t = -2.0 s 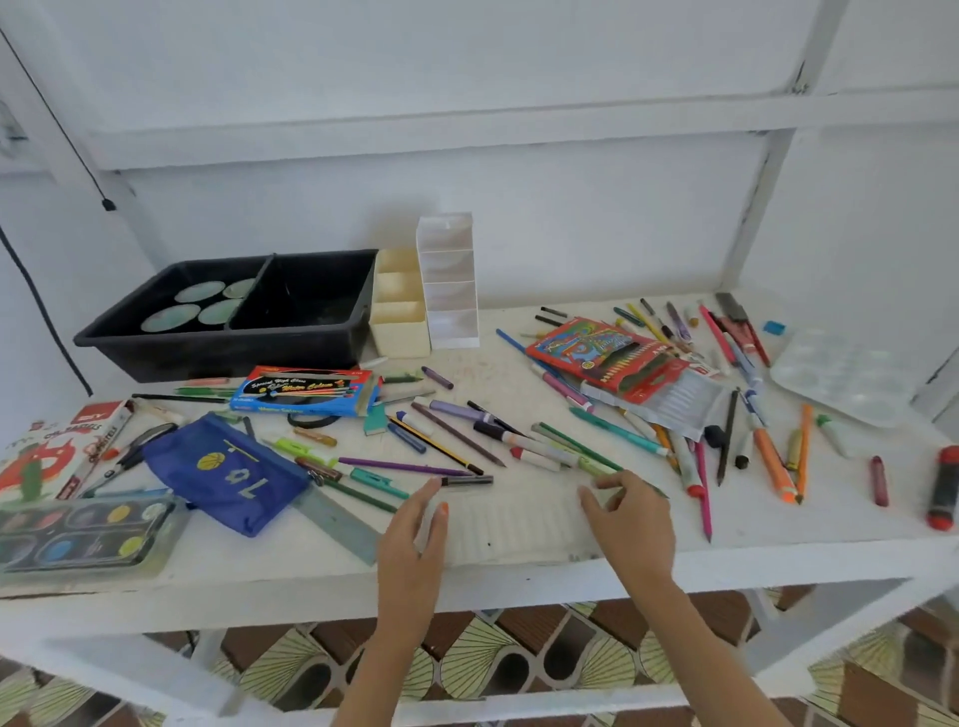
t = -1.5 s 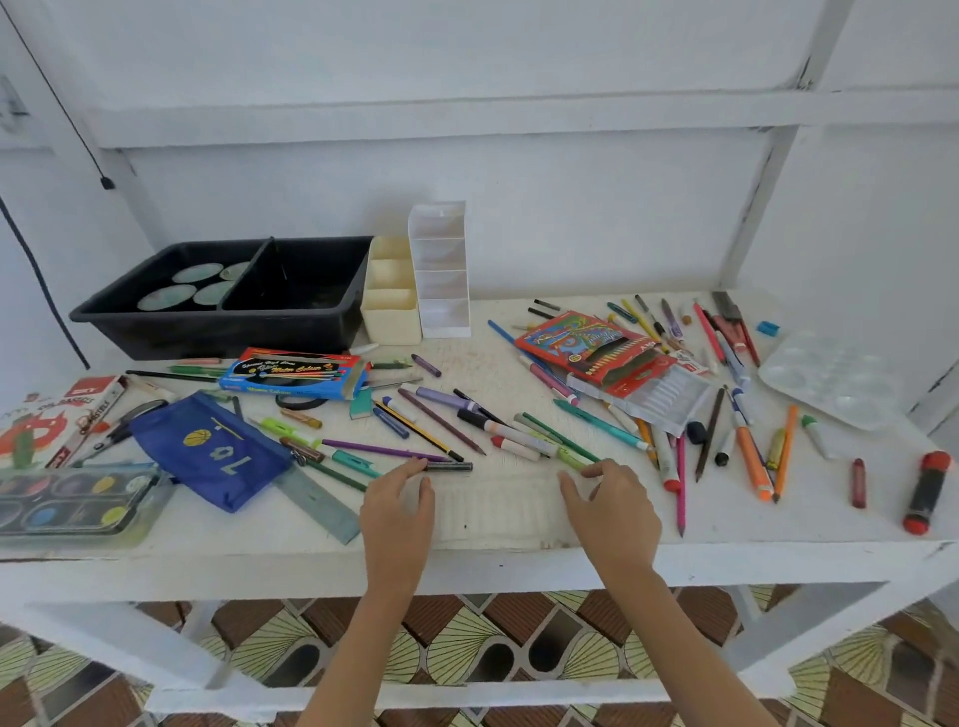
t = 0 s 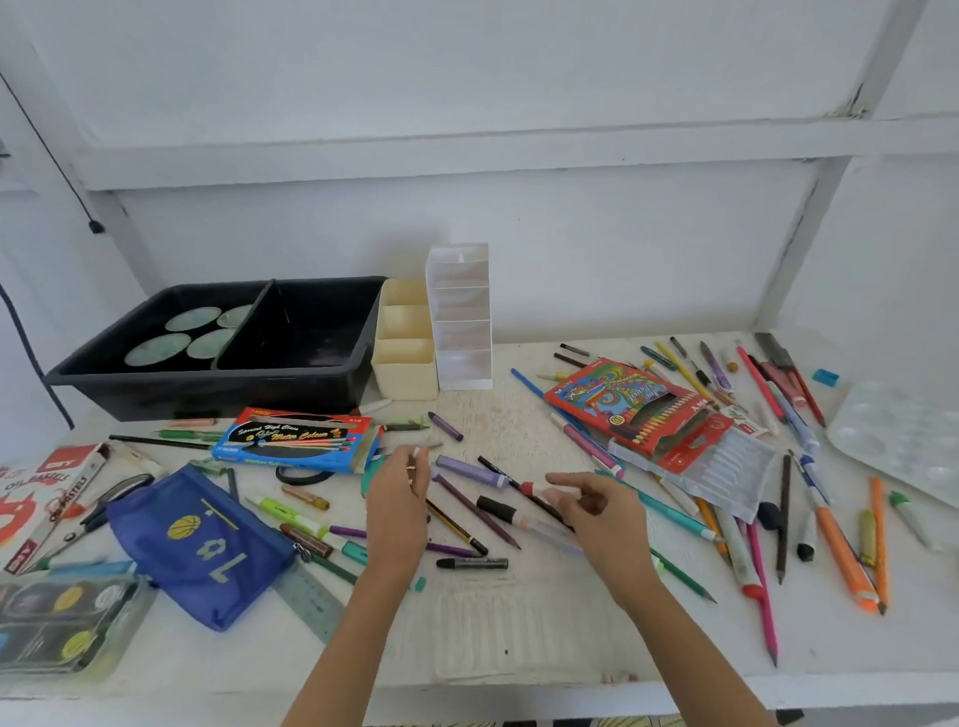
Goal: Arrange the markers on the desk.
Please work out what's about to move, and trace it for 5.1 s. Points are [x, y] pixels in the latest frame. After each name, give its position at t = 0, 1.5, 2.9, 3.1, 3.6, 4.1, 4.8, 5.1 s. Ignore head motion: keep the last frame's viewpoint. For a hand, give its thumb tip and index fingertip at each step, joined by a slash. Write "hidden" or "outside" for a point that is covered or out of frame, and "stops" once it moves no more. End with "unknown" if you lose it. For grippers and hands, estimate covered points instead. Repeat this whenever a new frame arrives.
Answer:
red oil pastel in white wrapper: [551, 493] [634, 621] [627, 603] stops
violet oil pastel in white wrapper: [414, 462] [619, 620] [610, 602] stops
black oil pastel in white wrapper: [808, 535] [808, 535] hidden hidden [815, 524] [639, 563] [600, 618] [594, 602]
orange oil pastel in white wrapper: hidden hidden [676, 497] [671, 490] [663, 490] [561, 545] [526, 600] [527, 600]
left hand: [426, 451]/[428, 461] [613, 667]/[632, 626] [704, 499]/[679, 482] [685, 489]/[673, 478] [681, 493]/[675, 474] [558, 541]/[560, 506] [521, 613]/[526, 595] [518, 613]/[524, 597]
right hand: [546, 489]/[545, 477] [650, 665]/[645, 601] [810, 554]/[774, 529] [829, 547]/[805, 527] [816, 536]/[821, 507] [638, 563]/[646, 544] [610, 653]/[593, 619] [606, 667]/[590, 609]

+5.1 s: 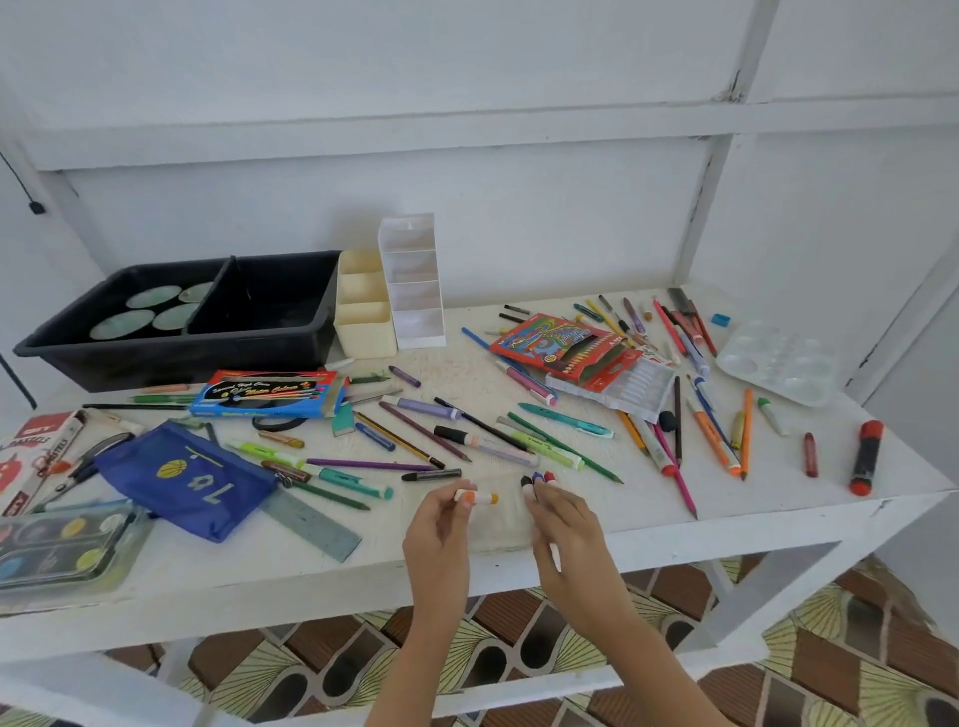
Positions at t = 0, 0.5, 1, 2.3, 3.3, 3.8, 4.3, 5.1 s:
orange oil pastel in white wrapper: [477, 496] [520, 503] [518, 493] stops
green oil pastel in white wrapper: [773, 417] [773, 417] [773, 417] [776, 400] [609, 431] [524, 495] [500, 495] [500, 495]
blue oil pastel in white wrapper: hidden hidden hidden [697, 385] [553, 413] [469, 487] [467, 497] [489, 489]
left hand: [467, 494]/[471, 484] [521, 530]/[528, 493] [541, 514]/[540, 488] [722, 397]/[708, 384] [556, 410]/[549, 397] [468, 489]/[470, 484] [464, 495]/[465, 488] [507, 503]/[510, 492]
right hand: [537, 530]/[525, 492] [562, 517]/[559, 484] [560, 512]/[559, 481] [786, 410]/[780, 397] [621, 417]/[619, 403] [522, 503]/[511, 485] [532, 507]/[519, 485] [549, 501]/[545, 473]

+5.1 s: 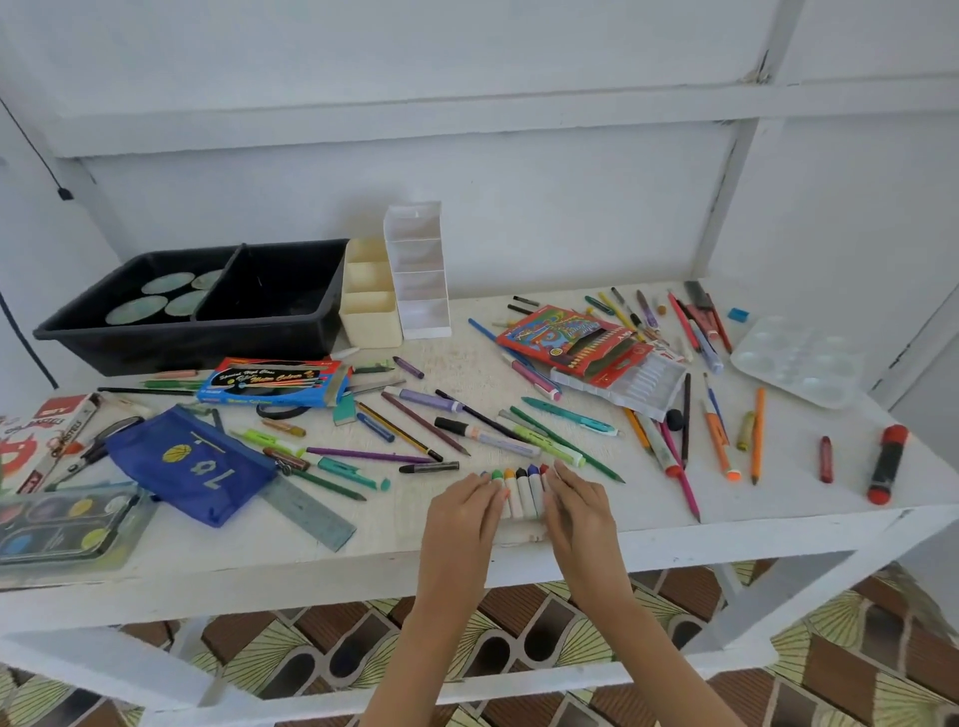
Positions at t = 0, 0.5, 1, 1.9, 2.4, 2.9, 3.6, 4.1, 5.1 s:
white oil pastel: hidden hidden hidden hidden hidden [703, 337] [699, 306] [705, 300] [522, 433]
ochre oil pastel in white wrapper: [663, 303] [663, 303] [663, 303] [663, 303] [663, 303] [663, 303] [663, 303] [665, 292] [475, 421]
red colored pencil box: [574, 345] [574, 345] [572, 343] [717, 331] [794, 376] stops
clear ridged pencil tray: [644, 384] [644, 384] [635, 400] [776, 324] [849, 376] [860, 389] stops
left hand: [502, 498]/[506, 487] [567, 401]/[566, 393] [564, 343]/[536, 351] [687, 317]/[666, 305] [765, 359]/[743, 342] [688, 323]/[687, 310] [661, 297]/[661, 290] [673, 293]/[655, 280] [475, 401]/[477, 406]
right hand: [546, 498]/[544, 469] [639, 416]/[626, 400] [662, 354]/[646, 344] [812, 336]/[801, 326] [858, 366]/[857, 365] [727, 315]/[716, 307] [692, 304]/[695, 303] [710, 284]/[706, 281] [530, 418]/[528, 414]

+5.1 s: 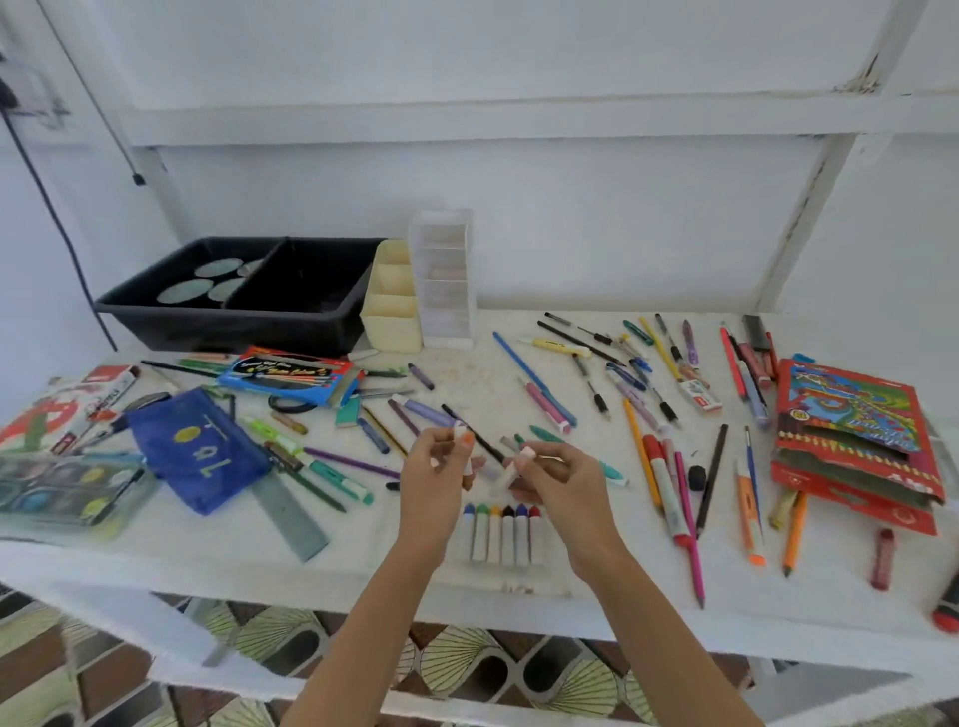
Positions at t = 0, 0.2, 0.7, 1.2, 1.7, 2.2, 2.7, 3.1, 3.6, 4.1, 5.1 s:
white oil pastel: [514, 469] [474, 504] [453, 530] stops
ochre oil pastel in white wrapper: [463, 450] [421, 490] [410, 515] [439, 534] [441, 527] stops
yellow oil pastel in white wrapper: [630, 349] [630, 349] [630, 349] [630, 349] [630, 349] [630, 349] [630, 349] [630, 349] [623, 344] [636, 348] [436, 442]
left hand: [463, 430]/[466, 435] [416, 470]/[420, 470] [397, 510]/[397, 504] [431, 550]/[442, 534] [428, 553]/[442, 529] [472, 541]/[473, 501] [559, 442]/[562, 410] [635, 371]/[641, 357] [632, 362]/[651, 351] [632, 359]/[646, 352] [431, 434]/[437, 431]
right hand: [520, 456]/[520, 451] [475, 499]/[476, 495] [447, 566]/[438, 542] [494, 534]/[500, 507] [495, 537]/[501, 507] [499, 539]/[506, 506] [612, 445]/[597, 422] [687, 396]/[666, 379] [693, 371]/[687, 356] [665, 387]/[682, 358] [492, 473]/[486, 454]

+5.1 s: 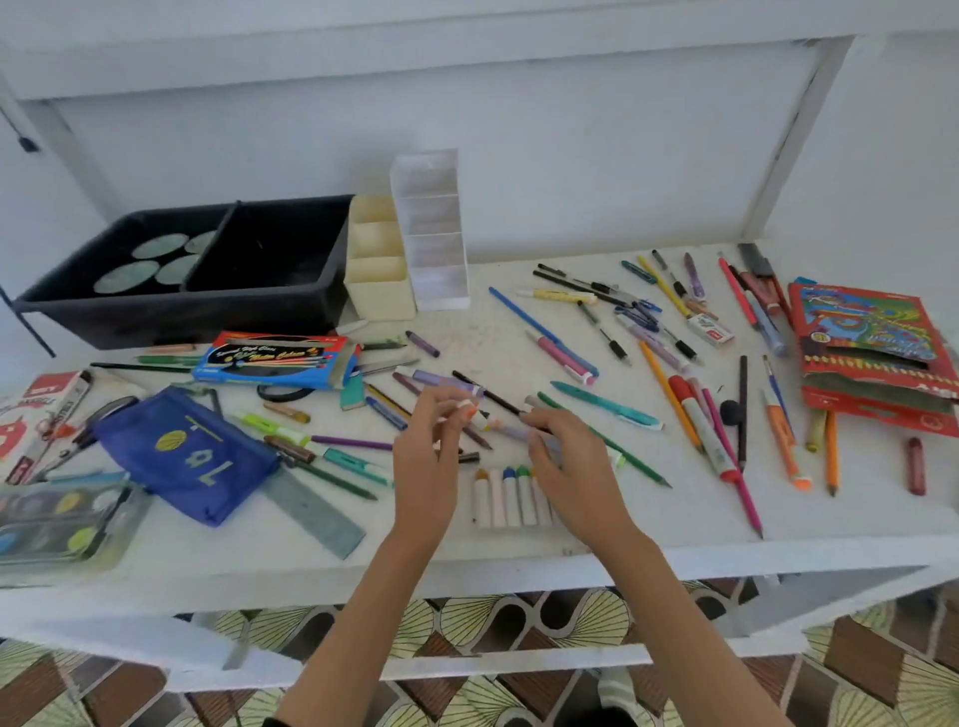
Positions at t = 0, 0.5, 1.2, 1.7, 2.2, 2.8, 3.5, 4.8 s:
yellow oil pastel in white wrapper: [468, 412] [466, 499] [467, 492] hidden hidden hidden hidden [470, 496]
blue zip pencil pouch: [184, 454] [184, 454] [184, 454] [184, 454] [184, 454] [187, 453] [306, 393] [636, 379]
blue water colours box: [274, 360] [274, 360] [274, 360] [274, 360] [274, 360] [274, 364] [380, 330] [706, 368]
left hand: [465, 404]/[471, 400] [465, 515]/[481, 500] [462, 524]/[476, 502] [479, 514]/[477, 465] [291, 440]/[278, 415] [230, 413]/[152, 398] [320, 352]/[263, 328] [583, 347]/[572, 318]
right hand: [530, 436]/[519, 417] [519, 486]/[516, 474] [519, 488]/[517, 472] [519, 489]/[515, 474] [357, 426]/[345, 407] [277, 389]/[286, 342] [378, 368]/[406, 312] [603, 361]/[612, 338]

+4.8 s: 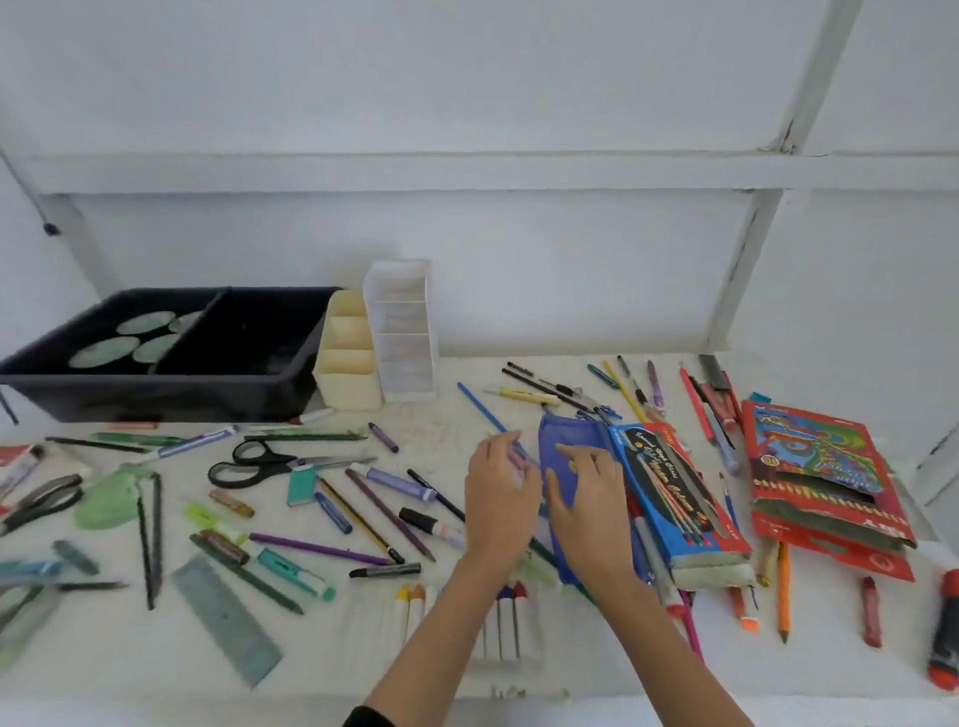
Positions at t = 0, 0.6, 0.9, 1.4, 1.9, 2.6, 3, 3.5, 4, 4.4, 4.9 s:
brown oil pastel in white wrapper: [312, 417] [312, 417] [312, 417] [305, 423] [183, 463] [103, 466] [163, 458] [347, 524] [374, 624] stops
red-orange oil pastel in white wrapper: hidden hidden hidden hidden hidden [10, 472] [86, 457] [283, 556] [320, 634] [339, 636] [362, 614]
left hand: [529, 460]/[521, 428] [276, 495]/[275, 467] [220, 472]/[226, 444] [211, 461]/[218, 438] [129, 466]/[135, 448] [23, 489]/[33, 466] [72, 440]/[94, 426] [287, 524]/[286, 518] [334, 632]/[331, 632] [339, 650]/[344, 650] [368, 661]/[385, 624]
right hand: [549, 474]/[560, 449] [320, 480]/[314, 469] [302, 435]/[297, 427] [315, 421]/[314, 409] [185, 461]/[183, 449] [100, 464]/[96, 454] [156, 438]/[170, 453] [349, 501]/[351, 514] [365, 646]/[373, 636] [384, 634]/[391, 596] [414, 614]/[433, 591]

